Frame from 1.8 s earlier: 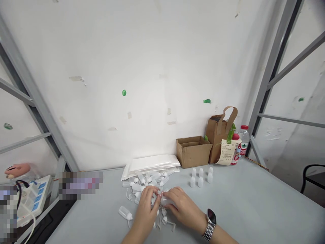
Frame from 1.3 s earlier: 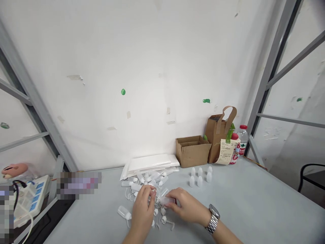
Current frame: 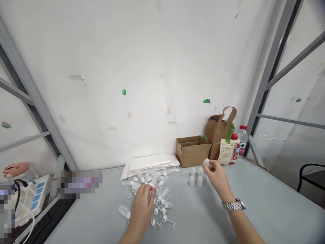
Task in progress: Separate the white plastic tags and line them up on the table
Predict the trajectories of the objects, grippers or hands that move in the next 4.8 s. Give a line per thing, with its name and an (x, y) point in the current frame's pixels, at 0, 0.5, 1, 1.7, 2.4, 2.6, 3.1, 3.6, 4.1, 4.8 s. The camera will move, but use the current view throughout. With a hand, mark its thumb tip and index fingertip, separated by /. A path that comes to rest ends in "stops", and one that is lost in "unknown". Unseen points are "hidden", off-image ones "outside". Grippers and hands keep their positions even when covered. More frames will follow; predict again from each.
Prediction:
small translucent plastic bottle: (207, 165) hidden hidden (208, 183) stops
small translucent plastic bottle: (164, 193) (164, 193) (164, 193) (164, 193) (169, 188) (167, 189) (167, 191) (168, 190) (172, 184) (169, 190)
left hand: (154, 189)/(155, 192) (151, 187)/(151, 188) (150, 190)/(151, 186) (151, 192)/(154, 184) (152, 188)/(153, 183) (156, 190)/(159, 190) (155, 189)/(156, 201) (153, 194)/(157, 202) (153, 193)/(156, 201) (161, 194)/(161, 198)
right hand: (203, 163)/(205, 164) (211, 182)/(209, 182) (208, 181)/(209, 181) (174, 192)/(168, 186) (172, 188)/(171, 188) (171, 186)/(170, 190) (170, 188)/(169, 193) (172, 184)/(172, 192) (176, 179)/(176, 186) (172, 184)/(171, 191)

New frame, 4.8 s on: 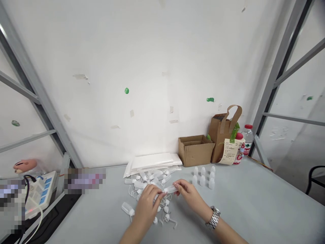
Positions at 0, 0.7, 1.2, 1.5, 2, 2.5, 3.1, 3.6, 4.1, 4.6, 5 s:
small translucent plastic bottle: (172, 189) (169, 194) (168, 195) (170, 197) (169, 196) (170, 194) (171, 197) (170, 194) (176, 196) (185, 183) (205, 165)
left hand: (163, 192)/(164, 197) (161, 189)/(161, 201) (161, 191)/(160, 203) (162, 192)/(161, 203) (162, 192)/(162, 203) (162, 192)/(161, 202) (165, 195)/(166, 202) (170, 202)/(166, 207) (160, 194)/(162, 205) (163, 196)/(164, 203) (166, 199)/(166, 201)
right hand: (175, 183)/(174, 190) (172, 193)/(168, 191) (170, 197)/(165, 194) (170, 200)/(166, 195) (170, 199)/(166, 193) (176, 197)/(171, 193) (174, 200)/(166, 197) (174, 198)/(166, 191) (177, 199)/(174, 198) (184, 185)/(182, 184) (200, 164)/(201, 164)

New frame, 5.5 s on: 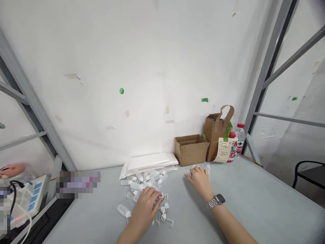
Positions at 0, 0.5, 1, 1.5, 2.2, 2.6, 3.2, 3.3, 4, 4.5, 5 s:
small translucent plastic bottle: hidden hidden hidden (167, 177) (161, 192) (166, 189) (164, 194) stops
white tethered bottle cap: hidden hidden hidden (163, 177) (157, 191) (161, 188) (159, 194) stops
left hand: (161, 197)/(163, 199) (160, 196)/(162, 197) (157, 193)/(159, 192) (155, 190)/(157, 188) (152, 185)/(151, 200) (150, 184)/(149, 188) (160, 193)/(159, 202) (159, 191)/(158, 203) (158, 189)/(155, 202) (159, 192)/(155, 206) (160, 191)/(158, 206)
right hand: (188, 173)/(189, 174) (188, 170)/(189, 170) (169, 183)/(161, 178) (171, 181)/(168, 179) (164, 191)/(164, 200) (166, 186)/(166, 193) (165, 191)/(164, 198) (165, 193)/(162, 194) (165, 189)/(163, 194) (166, 198)/(164, 194) (171, 193)/(163, 192)

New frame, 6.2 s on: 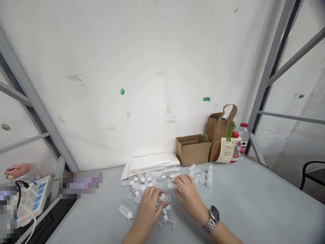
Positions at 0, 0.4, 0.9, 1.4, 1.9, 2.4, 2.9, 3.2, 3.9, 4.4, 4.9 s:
small translucent plastic bottle: (173, 186) (169, 189) (171, 204) (183, 202) (200, 165) (197, 172) hidden hidden hidden hidden hidden
small translucent plastic bottle: (176, 176) (176, 176) (176, 176) (176, 176) (176, 176) (176, 176) (176, 176) (176, 176) (176, 175) (167, 192) (164, 196)
white tethered bottle cap: (172, 176) (172, 176) (172, 176) (172, 176) (172, 176) (172, 176) (172, 176) (172, 176) (172, 176) (163, 192) (159, 194)
left hand: (166, 200)/(164, 195) (161, 195)/(165, 191) (157, 190)/(160, 200) (148, 190)/(154, 192) (163, 196)/(164, 200) (162, 195)/(164, 201) (162, 195)/(164, 201) (158, 192)/(159, 192) (152, 190)/(153, 188) (157, 191)/(160, 195) (156, 189)/(158, 200)
right hand: (179, 188)/(172, 184) (170, 189)/(170, 197) (171, 204)/(174, 213) (180, 204)/(185, 207) (195, 164)/(196, 167) (197, 172)/(196, 171) (198, 176)/(198, 173) (198, 171)/(196, 166) (180, 181)/(174, 175) (169, 194)/(164, 189) (168, 200)/(164, 196)

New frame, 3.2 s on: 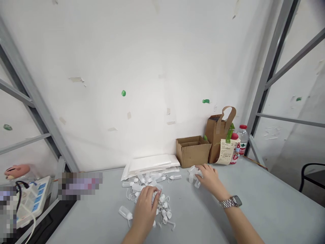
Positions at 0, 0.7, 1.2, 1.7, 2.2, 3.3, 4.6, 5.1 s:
small translucent plastic bottle: (176, 177) (176, 177) (167, 193) (164, 196) (166, 197) (166, 196) (169, 196) (172, 187)
white tethered bottle cap: (172, 178) (172, 177) (163, 192) (159, 194) (161, 195) stops
left hand: (158, 193)/(159, 193) (152, 191)/(152, 189) (157, 191)/(160, 196) (156, 189)/(157, 201) (154, 189)/(155, 185) (160, 192)/(158, 206) (163, 194)/(161, 209) (163, 196)/(162, 201)
right hand: (198, 173)/(195, 167) (180, 182)/(173, 177) (169, 195)/(164, 190) (168, 201)/(164, 197) (167, 201)/(162, 193) (168, 195)/(163, 193) (176, 194)/(169, 196) (181, 187)/(171, 184)

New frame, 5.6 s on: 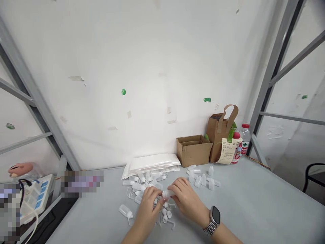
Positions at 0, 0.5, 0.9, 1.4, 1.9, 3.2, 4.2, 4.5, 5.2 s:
small translucent plastic bottle: (168, 194) (171, 194) (183, 177) hidden hidden hidden hidden hidden hidden
small translucent plastic bottle: hidden hidden hidden hidden hidden (149, 189) (156, 192) (166, 195) (166, 197)
left hand: (165, 196)/(166, 198) (167, 196)/(167, 210) (164, 196)/(165, 209) (159, 194)/(161, 193) (155, 191)/(157, 190) (149, 191)/(150, 185) (158, 188)/(158, 194) (160, 190)/(156, 199) (155, 186)/(151, 196)
right hand: (175, 193)/(168, 192) (176, 192)/(173, 196) (186, 180)/(179, 181) (205, 171)/(198, 161) (175, 189)/(166, 185) (172, 188)/(172, 194) (168, 195)/(164, 180) (167, 199)/(166, 197) (169, 199)/(168, 197)

